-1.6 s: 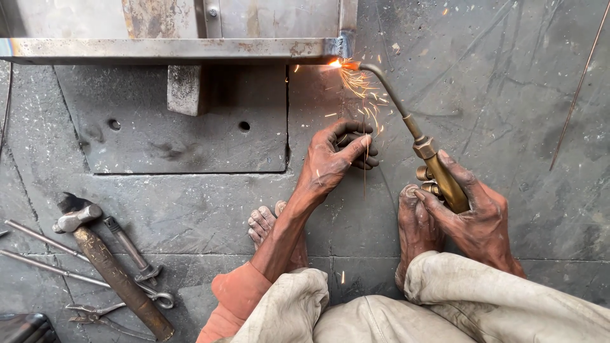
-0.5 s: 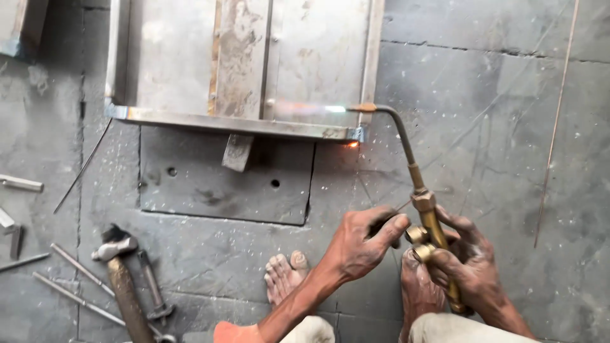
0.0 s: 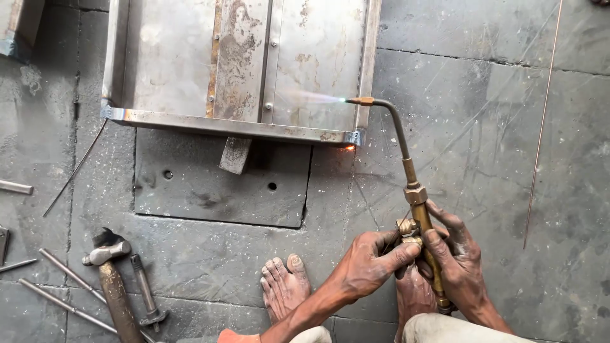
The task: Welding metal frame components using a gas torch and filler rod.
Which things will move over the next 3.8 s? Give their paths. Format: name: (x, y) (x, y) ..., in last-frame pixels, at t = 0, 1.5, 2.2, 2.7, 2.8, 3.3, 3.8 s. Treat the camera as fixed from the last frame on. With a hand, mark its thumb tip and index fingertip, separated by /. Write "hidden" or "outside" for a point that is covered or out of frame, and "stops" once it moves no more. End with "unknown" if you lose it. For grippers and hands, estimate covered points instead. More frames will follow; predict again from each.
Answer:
brass gas welding torch: (416, 195) (423, 213) (441, 208) (416, 204) (410, 206) (416, 205) (418, 204)
short copper filler rod: (403, 219) hidden (189, 150) (184, 149) (194, 149) (185, 169) (183, 173)
left hand: (416, 246)/(411, 262) (365, 240)/(363, 251) (200, 165)/(205, 179) (194, 162)/(200, 172) (202, 164)/(207, 173) (200, 182)/(210, 190) (198, 186)/(209, 194)
right hand: (433, 235)/(430, 205) (447, 244)/(444, 220) (439, 238)/(443, 246) (419, 238)/(418, 239) (412, 234)/(412, 238) (416, 236)/(420, 249) (420, 231)/(417, 236)

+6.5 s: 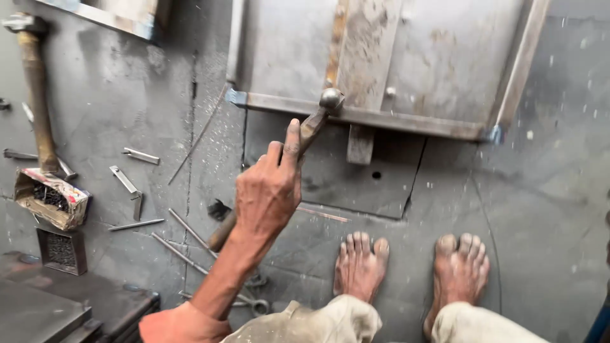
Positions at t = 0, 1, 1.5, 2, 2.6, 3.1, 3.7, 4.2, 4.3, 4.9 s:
brass gas welding torch: hidden hidden hidden (563, 195) (377, 190) (375, 198) (480, 148) (525, 172) (528, 174) (558, 207)
short copper filler rod: (316, 213) (316, 213) (316, 213) (316, 213) (316, 213) (316, 213) (279, 246) (224, 194) (213, 159) (210, 136)
small ball-peen hammer with wooden handle: (278, 167) (303, 154) (308, 166) (216, 211) (177, 268) stops
left hand: (293, 160)/(290, 118) (314, 156)/(318, 108) (315, 170)/(323, 123) (227, 204)/(212, 190) (354, 217)/(371, 231) (348, 242)/(371, 236) (302, 250)/(303, 241) (232, 177)/(229, 162) (217, 165)/(218, 151) (238, 151)/(261, 149)

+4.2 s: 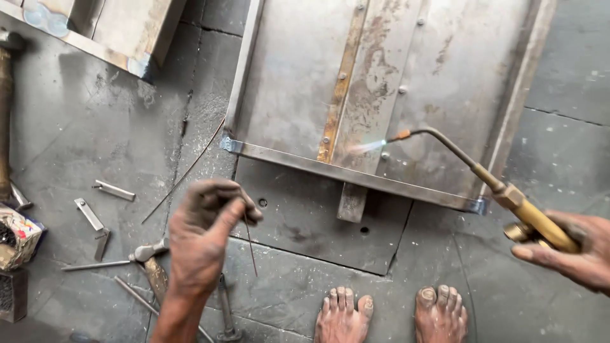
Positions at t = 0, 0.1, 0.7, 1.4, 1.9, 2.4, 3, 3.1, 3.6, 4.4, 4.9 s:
brass gas welding torch: (510, 197) (510, 199) (514, 217) (467, 223) stops
short copper filler rod: (249, 233) (238, 200) (243, 183) (267, 172) (269, 171) (268, 168) (268, 168) (268, 169) (269, 170) stops
left hand: (243, 204)/(240, 187) (231, 194)/(232, 177) (256, 180)/(277, 175) (283, 171)/(277, 164) (287, 172)/(279, 163) (286, 169)/(278, 162) (286, 169)/(279, 162) (287, 169)/(279, 162) (288, 172)/(281, 163) stops
right hand: (515, 248)/(521, 228) (514, 253)/(519, 233) (520, 255)/(518, 258) (483, 260)/(482, 247) (485, 260)/(486, 247) (480, 272)/(489, 255) (484, 262)/(484, 244) (485, 258)/(482, 242) (484, 260)/(485, 249) stops

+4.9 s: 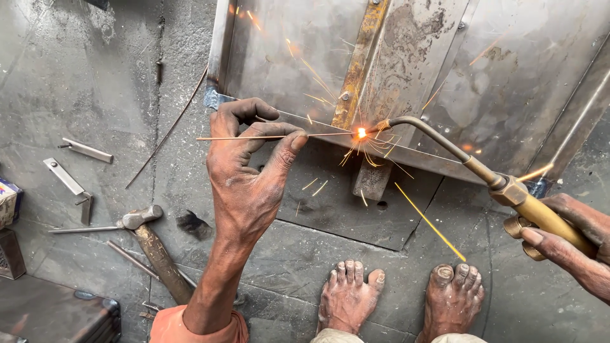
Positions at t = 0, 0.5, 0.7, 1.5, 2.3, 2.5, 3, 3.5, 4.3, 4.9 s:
right hand: (527, 238)/(522, 219) (525, 236)/(522, 220) (525, 235)/(523, 220) (521, 236)/(520, 222) (524, 234)/(521, 218) (526, 233)/(519, 217) (510, 248)/(523, 232) (519, 238)/(516, 223) (519, 235)/(513, 223) (511, 244)/(521, 227)

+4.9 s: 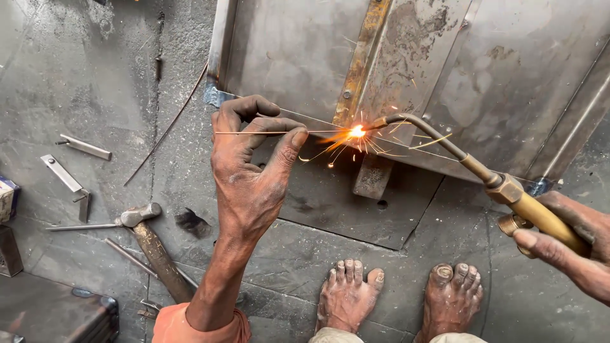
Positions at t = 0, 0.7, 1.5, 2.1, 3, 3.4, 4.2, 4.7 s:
right hand: (513, 238)/(523, 221) (517, 233)/(519, 222) (519, 233)/(517, 218) (509, 228)/(509, 215) (510, 230)/(510, 214) (501, 229)/(505, 218) (504, 228)/(508, 217) (498, 229)/(505, 222)

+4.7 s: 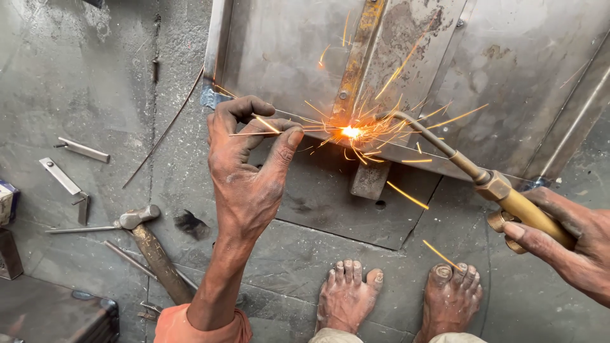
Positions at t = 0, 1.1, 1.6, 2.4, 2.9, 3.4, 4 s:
brass gas welding torch: (494, 186) (507, 174) (567, 204) (543, 214) (541, 213) (541, 213) (544, 217)
short copper filler rod: (288, 132) (265, 126) (314, 170) (352, 171) stops
left hand: (303, 136)/(295, 125) (279, 127)/(276, 114) (309, 172)/(309, 159) (349, 183)/(340, 165) (349, 183)/(340, 165) (351, 180)/(342, 164) (354, 179)/(344, 164)
right hand: (499, 227)/(505, 220) (522, 221)/(528, 199) (564, 257)/(573, 243) (565, 256)/(556, 239) (563, 258)/(554, 238) (564, 257)/(554, 237) (564, 262)/(558, 243)

